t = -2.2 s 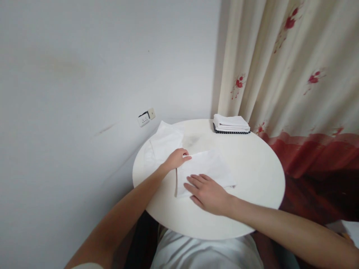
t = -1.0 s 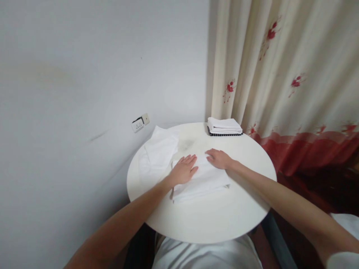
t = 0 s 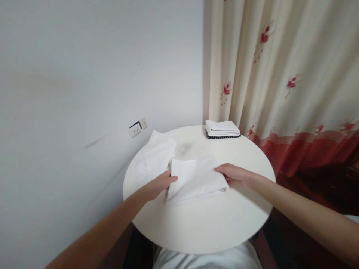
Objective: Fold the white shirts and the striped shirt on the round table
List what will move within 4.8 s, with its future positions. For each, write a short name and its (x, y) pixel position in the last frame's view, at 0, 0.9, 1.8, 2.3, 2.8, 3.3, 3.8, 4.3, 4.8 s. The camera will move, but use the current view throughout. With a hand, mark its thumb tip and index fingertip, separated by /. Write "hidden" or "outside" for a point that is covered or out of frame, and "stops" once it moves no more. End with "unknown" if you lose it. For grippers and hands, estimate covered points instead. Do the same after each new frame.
folded white shirt: (197, 179) (222, 114) (222, 123) stops
left hand: (180, 180)/(182, 176) (209, 116)/(207, 110) (212, 120)/(211, 116) (212, 120)/(209, 120) unknown
right hand: (212, 170)/(214, 174) (234, 111)/(233, 112) (231, 118)/(232, 118) (224, 120)/(226, 121) (233, 115)/(235, 117) (220, 119)/(218, 117) (199, 156)/(199, 154) stops

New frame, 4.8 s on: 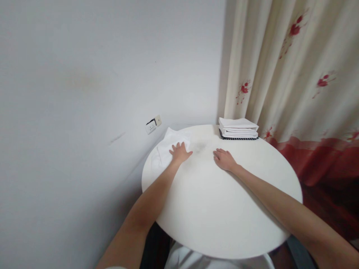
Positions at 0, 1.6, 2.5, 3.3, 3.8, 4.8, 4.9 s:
white short-sleeved collared shirt: (169, 151) (199, 154) (200, 161) (192, 157) (192, 156) (198, 161) (198, 161)
left hand: (191, 152)/(184, 143) (197, 151)/(197, 150) (197, 154)/(200, 151) (175, 145)/(174, 139) (170, 146)/(170, 140) unknown
right hand: (216, 157)/(214, 155) (217, 151)/(216, 144) (214, 153)/(214, 150) (215, 155)/(212, 146) (222, 148)/(219, 143) (233, 141)/(232, 141) (231, 143)/(230, 143)

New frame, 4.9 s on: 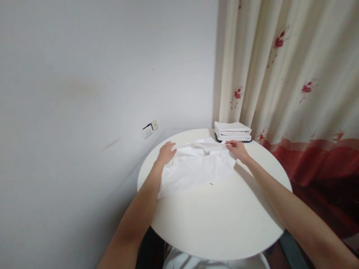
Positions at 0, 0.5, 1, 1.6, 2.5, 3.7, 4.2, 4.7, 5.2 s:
white short-sleeved collared shirt: (195, 164) (192, 164) (192, 163) (200, 167) (209, 176) (211, 170) (212, 160) (212, 166) (211, 169)
left hand: (176, 150)/(177, 145) (217, 190)/(221, 167) (213, 180)/(219, 168) (198, 176)/(203, 161) (202, 163)/(204, 165) (182, 144)/(181, 154) (173, 141)/(167, 151) (164, 141)/(166, 146) (183, 148)/(183, 154)
right hand: (226, 146)/(225, 145) (225, 156)/(223, 157) (225, 160)/(223, 159) (226, 165)/(224, 166) (210, 172)/(203, 164) (221, 152)/(219, 153) (240, 142)/(239, 141) unknown

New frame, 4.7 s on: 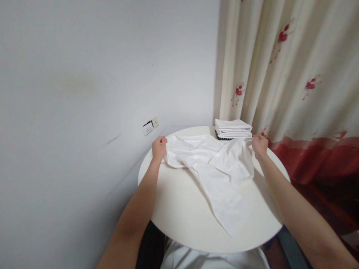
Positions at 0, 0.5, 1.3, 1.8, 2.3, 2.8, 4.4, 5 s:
white short-sleeved collared shirt: (212, 163) (211, 166) (212, 167) (213, 168) (211, 168) (205, 163) (212, 168) (210, 180)
left hand: (164, 137)/(167, 142) (182, 144)/(183, 150) (163, 159)/(168, 160) (194, 183)/(199, 167) (204, 211)/(212, 193) (188, 181)/(193, 188) (205, 201)/(209, 202) (182, 174)/(185, 171)

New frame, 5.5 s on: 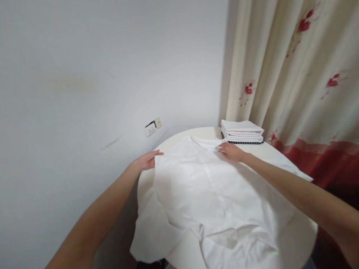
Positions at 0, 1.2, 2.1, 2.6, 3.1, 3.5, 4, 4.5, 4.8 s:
white short-sleeved collared shirt: (213, 194) (194, 177) (197, 165) (198, 169) (198, 170) (197, 172) (197, 174) stops
left hand: (164, 150)/(163, 157) (163, 140)/(165, 133) (165, 200)/(176, 183) (135, 192)/(146, 184) (166, 209)/(175, 202) (180, 212)/(185, 203) (149, 205)/(162, 193) (131, 212)/(137, 216) (163, 232)/(178, 214)

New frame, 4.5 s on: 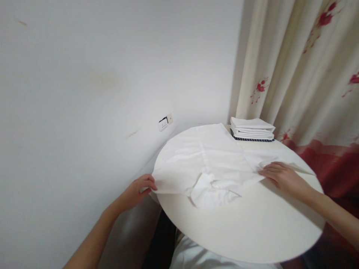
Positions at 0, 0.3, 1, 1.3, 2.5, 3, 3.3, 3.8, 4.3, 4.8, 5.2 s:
white short-sleeved collared shirt: (206, 163) (207, 163) (210, 164) (209, 163) (210, 172) (210, 170) (209, 172) (210, 172) (209, 173) (208, 177) (209, 176)
left hand: (151, 188)/(155, 192) (177, 205)/(190, 192) (200, 197)/(209, 191) (203, 196)/(210, 182) (206, 200)/(213, 186) (206, 201)/(213, 187) (206, 201)/(213, 187) (206, 201)/(211, 186) (204, 203)/(207, 187) (204, 158)/(205, 150) (202, 159)/(203, 151)
right hand: (269, 175)/(259, 175) (251, 190)/(236, 182) (225, 193)/(213, 186) (220, 192)/(209, 180) (217, 190)/(213, 177) (212, 186)/(208, 174) (212, 186)/(212, 171) (222, 156)/(224, 149) (221, 156)/(222, 149) (210, 153)/(209, 148) (216, 139)/(220, 136)

